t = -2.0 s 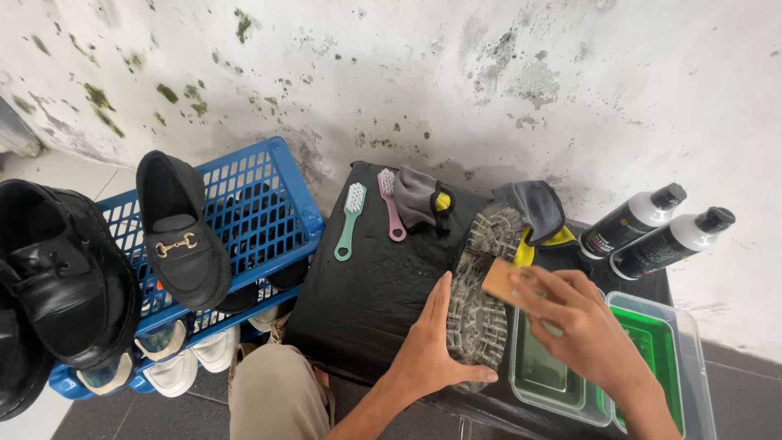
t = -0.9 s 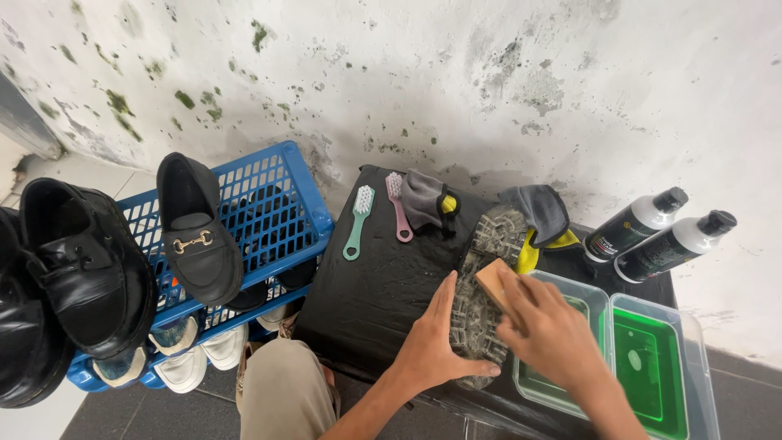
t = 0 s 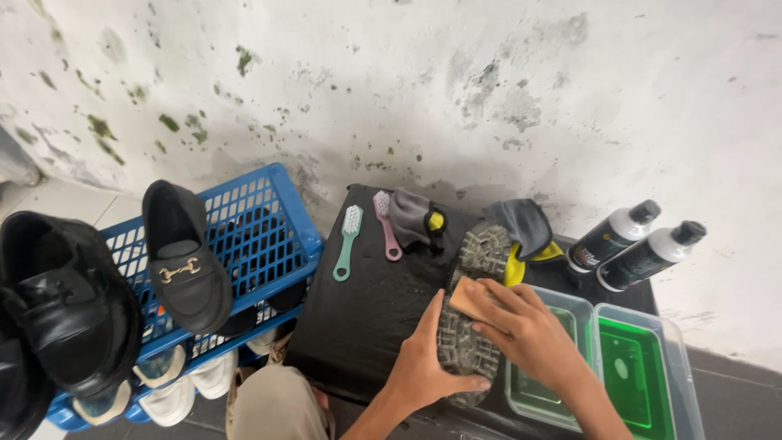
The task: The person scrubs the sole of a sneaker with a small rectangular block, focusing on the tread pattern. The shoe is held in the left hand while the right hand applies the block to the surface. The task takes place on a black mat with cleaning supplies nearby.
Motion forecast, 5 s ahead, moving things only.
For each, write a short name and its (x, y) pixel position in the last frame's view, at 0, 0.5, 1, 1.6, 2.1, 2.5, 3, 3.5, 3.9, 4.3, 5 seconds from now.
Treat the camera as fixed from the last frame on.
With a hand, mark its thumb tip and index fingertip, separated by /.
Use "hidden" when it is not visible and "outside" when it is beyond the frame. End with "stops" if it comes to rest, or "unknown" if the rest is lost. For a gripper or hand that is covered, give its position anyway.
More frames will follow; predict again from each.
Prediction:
rectangular wooden scrubbing brush: (479, 303) (501, 235) (504, 243) (492, 261) (475, 271) (505, 236) (511, 226) (496, 226) (479, 237) (512, 251) (504, 256)
right hand: (479, 330)/(469, 288) (497, 249)/(491, 224) (498, 263)/(513, 219) (491, 290)/(487, 244) (473, 298)/(470, 253) (504, 256)/(519, 226) (499, 238)/(515, 213) (489, 242)/(503, 213) (473, 259)/(481, 229) (511, 275)/(515, 251) (503, 284)/(505, 254)

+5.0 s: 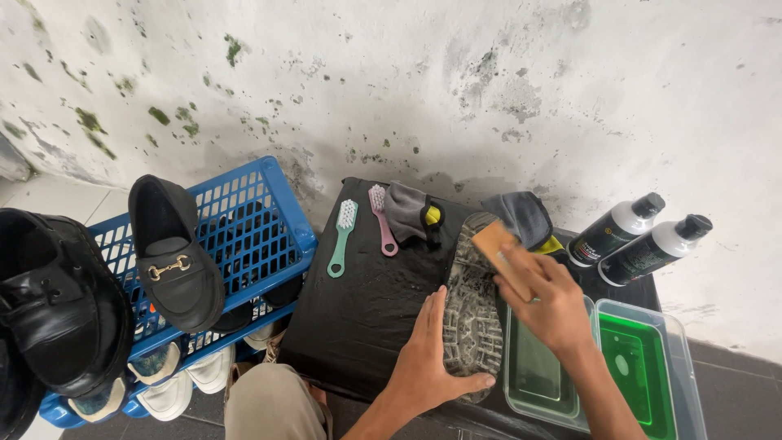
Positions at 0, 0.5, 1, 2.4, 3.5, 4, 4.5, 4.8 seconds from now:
rectangular wooden scrubbing brush: (503, 253) (515, 243) (510, 246) (481, 318) (457, 346) (461, 338) (460, 370) (467, 330)
left hand: (493, 375)/(445, 287) (491, 376)/(442, 288) (491, 373)/(442, 286) (472, 394)/(439, 291) (422, 328)/(451, 294) (432, 317)/(451, 297) stops
right hand: (502, 281)/(504, 251) (513, 273)/(517, 238) (509, 273)/(513, 236) (500, 347)/(486, 300) (457, 368)/(447, 324) (460, 361)/(454, 318) (468, 389)/(446, 355) (467, 353)/(463, 318)

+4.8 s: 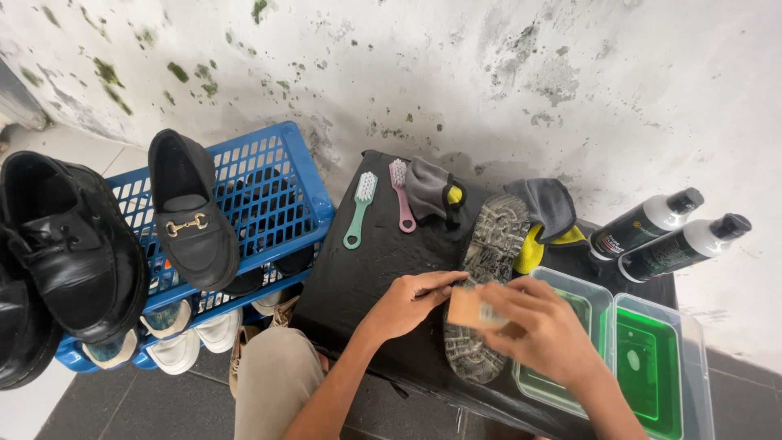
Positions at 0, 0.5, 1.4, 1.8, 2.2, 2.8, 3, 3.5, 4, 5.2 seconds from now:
rectangular wooden scrubbing brush: (481, 309) (491, 310) (502, 317) (528, 281) (516, 285) (525, 281) (531, 274) (523, 286) (499, 278) (492, 290)
left hand: (450, 292)/(465, 275) (451, 292)/(466, 274) (454, 295)/(467, 273) (456, 300)/(474, 275) (455, 302)/(471, 272) (455, 301)/(470, 273) (455, 301)/(471, 272) (454, 301)/(470, 272) (458, 302)/(446, 262) (475, 335)/(450, 272)
right hand: (478, 331)/(478, 297) (493, 330)/(485, 288) (509, 344)/(493, 300) (522, 302)/(533, 260) (514, 308)/(514, 262) (527, 304)/(519, 259) (533, 294)/(528, 255) (532, 310)/(517, 264) (501, 302)/(497, 264) (488, 315)/(488, 273)

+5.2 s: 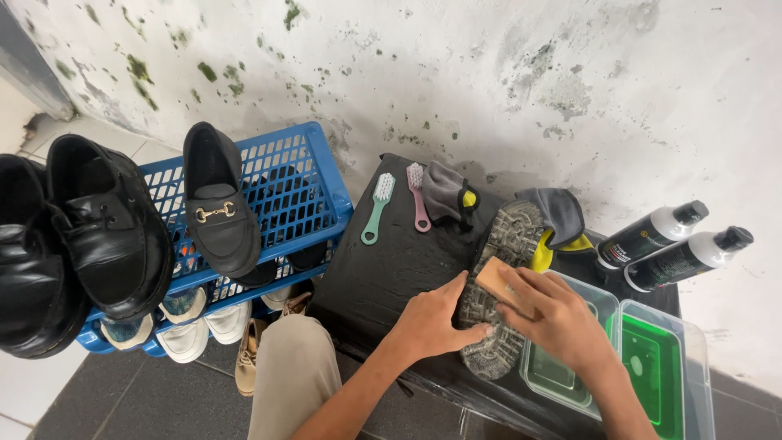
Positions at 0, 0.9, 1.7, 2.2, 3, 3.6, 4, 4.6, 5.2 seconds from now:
rectangular wooden scrubbing brush: (506, 287) (490, 318) (510, 276) (495, 324) (517, 323) (514, 319) (518, 336) (516, 328) (513, 324)
left hand: (489, 329)/(465, 270) (485, 338)/(466, 270) (495, 344)/(468, 269) (473, 368)/(490, 272) (475, 369)/(491, 274) (476, 368)/(491, 273) (475, 369)/(492, 273) (474, 373)/(492, 275) (491, 358)/(495, 275)
right hand: (501, 311)/(503, 270) (499, 347)/(478, 310) (510, 301)/(510, 267) (506, 352)/(480, 312) (531, 350)/(501, 312) (524, 343)/(496, 311) (539, 368)/(532, 371) (532, 358)/(520, 356) (530, 344)/(502, 314)

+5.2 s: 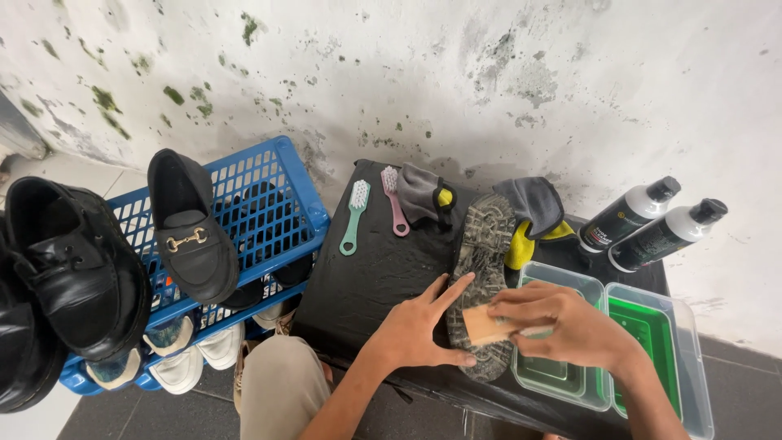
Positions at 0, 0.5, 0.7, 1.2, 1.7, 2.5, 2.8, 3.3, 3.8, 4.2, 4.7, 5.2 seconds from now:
rectangular wooden scrubbing brush: (496, 321) (531, 232) (511, 234) (521, 212) (495, 218) (505, 208) (504, 207) (501, 206) (497, 203) (508, 202) (490, 213) (497, 212)
left hand: (475, 360)/(474, 273) (483, 359)/(476, 273) (498, 356)/(472, 270) (498, 355)/(474, 271) (494, 356)/(473, 270) (494, 356)/(473, 270) (495, 350)/(472, 270) (495, 347)/(472, 267) (499, 348)/(491, 283) (501, 347)/(496, 292) (502, 348)/(485, 279) (505, 345)/(488, 277)
right hand: (515, 340)/(484, 313) (531, 258)/(545, 218) (507, 258)/(517, 220) (511, 228)/(524, 198) (486, 240)/(498, 203) (497, 230)/(509, 194) (497, 232)/(507, 190) (494, 231)/(505, 192) (490, 226)/(503, 189) (500, 223)/(513, 189) (487, 237)/(493, 201) (493, 242)/(502, 198)

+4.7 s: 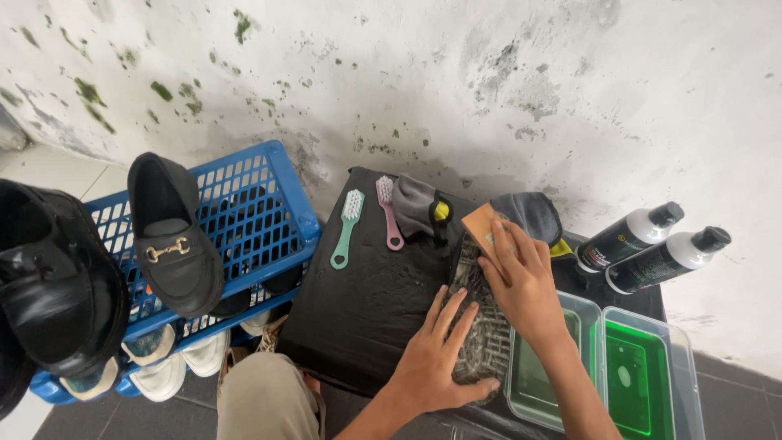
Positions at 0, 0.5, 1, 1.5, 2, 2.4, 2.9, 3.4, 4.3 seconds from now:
rectangular wooden scrubbing brush: (489, 236) (495, 235) (506, 251) (506, 300) (504, 307) (508, 304) (497, 320) (492, 329) (492, 333)
left hand: (497, 380)/(480, 304) (499, 377)/(483, 303) (495, 376)/(483, 303) (495, 381)/(480, 304) (497, 386)/(457, 293) (495, 386)/(450, 291) stops
right hand: (484, 260)/(492, 225) (490, 264)/(502, 221) (518, 287)/(506, 238) (521, 331)/(501, 275) (505, 333)/(512, 289) (505, 325)/(516, 289) (497, 349)/(498, 306) (492, 356)/(493, 313) (491, 356)/(493, 315)

